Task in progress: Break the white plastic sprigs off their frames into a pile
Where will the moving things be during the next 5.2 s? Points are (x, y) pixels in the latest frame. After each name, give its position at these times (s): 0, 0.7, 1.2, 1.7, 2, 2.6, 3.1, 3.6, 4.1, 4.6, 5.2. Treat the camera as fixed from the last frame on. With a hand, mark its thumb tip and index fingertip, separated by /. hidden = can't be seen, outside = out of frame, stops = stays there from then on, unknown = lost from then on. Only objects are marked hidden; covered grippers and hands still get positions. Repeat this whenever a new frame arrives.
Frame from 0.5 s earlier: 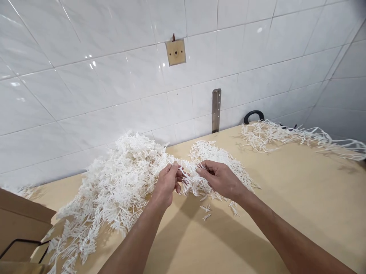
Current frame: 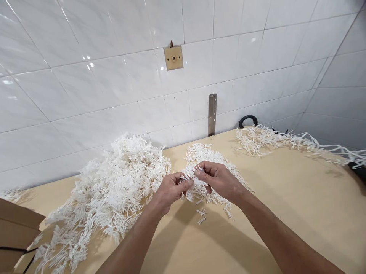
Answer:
left hand: (196, 182)/(189, 187) (189, 173)/(184, 178) (195, 176)/(186, 187) (188, 172)/(185, 179) (191, 174)/(188, 180) (185, 170)/(186, 178) (191, 175)/(183, 176) (189, 173)/(182, 175) (189, 176)/(180, 175) (191, 178)/(183, 178) (190, 175)/(184, 180)
right hand: (196, 172)/(198, 178) (195, 172)/(194, 172) (198, 166)/(198, 171) (194, 173)/(197, 175) (192, 176)/(193, 177) (194, 173)/(198, 172) (195, 170)/(200, 175) (194, 179)/(200, 182) (200, 180)/(199, 183) (193, 181)/(197, 186) (192, 177)/(198, 182)

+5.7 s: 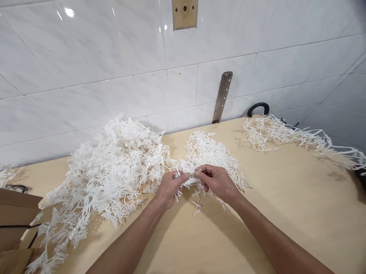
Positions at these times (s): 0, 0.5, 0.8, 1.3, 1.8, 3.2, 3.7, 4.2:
left hand: (191, 173)/(187, 180) (190, 175)/(186, 181) (192, 177)/(193, 178) (188, 174)/(185, 183) (188, 174)/(185, 183) (188, 175)/(185, 184) (192, 179)/(195, 183) (193, 179)/(191, 184)
right hand: (195, 173)/(196, 176) (197, 174)/(200, 181) (195, 174)/(198, 181) (194, 177)/(197, 186) (194, 175)/(196, 187) (193, 178)/(198, 188) (197, 174)/(200, 180) (196, 175)/(198, 187)

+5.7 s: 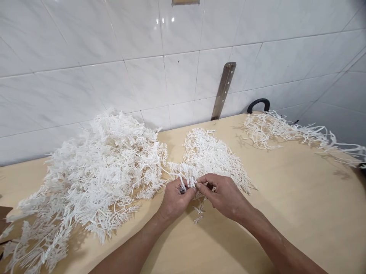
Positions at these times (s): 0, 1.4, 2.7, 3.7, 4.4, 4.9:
left hand: (196, 188)/(192, 194) (200, 190)/(192, 198) (195, 195)/(193, 201) (199, 192)/(195, 201) (196, 198)/(190, 203) (202, 200)/(196, 203)
right hand: (200, 184)/(197, 189) (201, 187)/(201, 193) (204, 187)/(202, 193) (198, 187)/(198, 191) (202, 187)/(200, 193) (210, 179)/(209, 183)

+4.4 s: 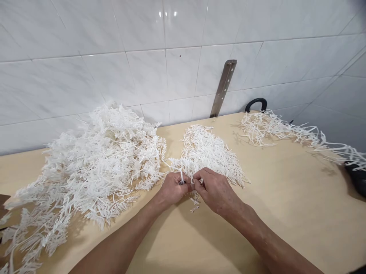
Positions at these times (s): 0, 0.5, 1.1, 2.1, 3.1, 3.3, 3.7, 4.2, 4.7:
white plastic sprig frame: (185, 169) (185, 171) (188, 173) (189, 170) (190, 175) (190, 175) (189, 176) (188, 178) (187, 180)
left hand: (192, 189)/(186, 193) (199, 190)/(192, 194) (199, 188)/(196, 196) (199, 178)/(197, 181) (198, 180)/(194, 175) (199, 178)/(192, 179) (195, 174)/(192, 177) (198, 180)/(197, 182) (196, 179)/(192, 181)
right hand: (199, 180)/(197, 185) (206, 172)/(205, 176) (198, 179)/(199, 189) (222, 161)/(223, 163) (199, 172)/(203, 178) (199, 170)/(198, 172) (198, 173)/(198, 177) (199, 174)/(203, 183) (198, 178)/(200, 181)

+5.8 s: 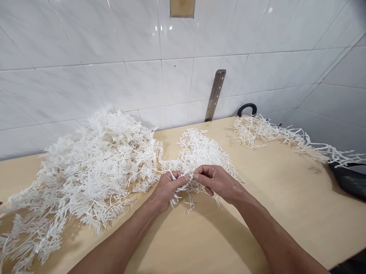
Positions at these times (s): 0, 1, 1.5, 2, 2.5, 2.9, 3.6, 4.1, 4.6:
right hand: (195, 175)/(195, 180) (198, 169)/(195, 168) (192, 174)/(190, 176) (192, 174)/(191, 179) (195, 175)/(193, 177) (194, 175)/(193, 178) (204, 168)/(203, 169) (193, 174)/(191, 178) (196, 175)/(194, 178)

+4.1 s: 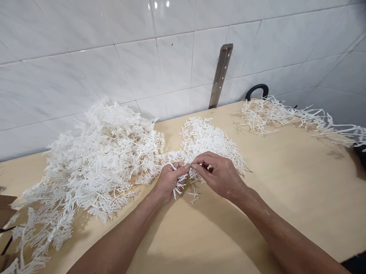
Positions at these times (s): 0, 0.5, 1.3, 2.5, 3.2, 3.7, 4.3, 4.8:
right hand: (196, 165)/(193, 169) (199, 166)/(197, 169) (198, 167)/(195, 169) (209, 154)/(209, 155) (194, 167)/(192, 170) (196, 166)/(193, 170) (196, 169)/(194, 174) (198, 161)/(196, 164)

